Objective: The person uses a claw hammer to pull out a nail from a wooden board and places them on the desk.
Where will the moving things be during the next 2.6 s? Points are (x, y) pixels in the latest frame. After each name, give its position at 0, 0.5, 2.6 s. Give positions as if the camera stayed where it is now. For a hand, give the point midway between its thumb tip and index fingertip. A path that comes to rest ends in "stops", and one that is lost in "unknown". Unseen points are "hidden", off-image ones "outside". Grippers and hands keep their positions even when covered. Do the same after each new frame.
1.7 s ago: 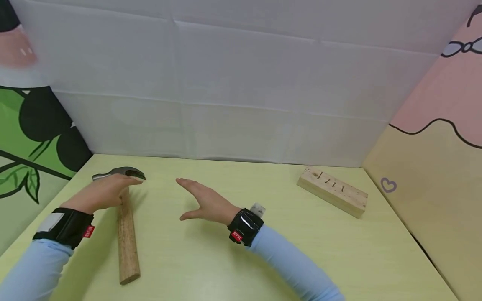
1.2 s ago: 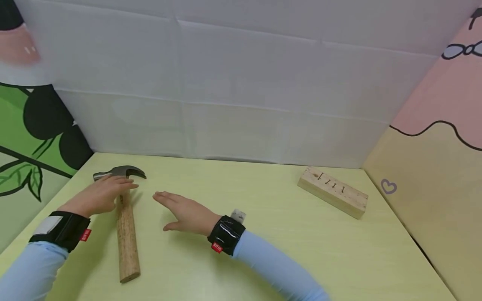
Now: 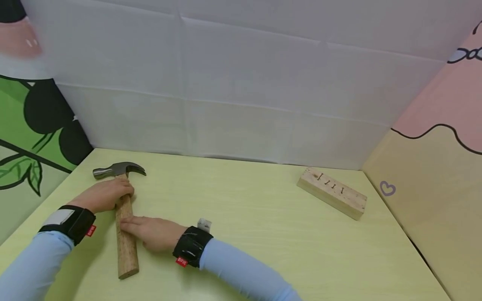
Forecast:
claw hammer with wooden handle: (124, 215) (125, 214) (121, 167)
left hand: (119, 198) (118, 200) (130, 182)
right hand: (126, 229) (121, 234) (109, 152)

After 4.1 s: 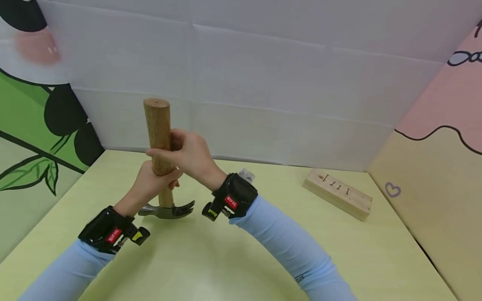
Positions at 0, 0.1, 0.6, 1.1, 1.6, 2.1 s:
right hand: (147, 147) (149, 148) (182, 153) (214, 165) (237, 174) (259, 167)

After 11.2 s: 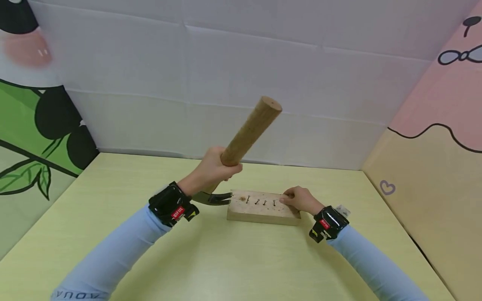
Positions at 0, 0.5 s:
claw hammer with wooden handle: (230, 158) (255, 163)
left hand: (231, 169) (249, 173)

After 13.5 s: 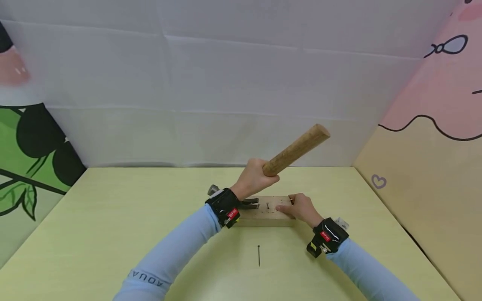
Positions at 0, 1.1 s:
claw hammer with wooden handle: (267, 171) (224, 153)
left hand: (268, 177) (230, 161)

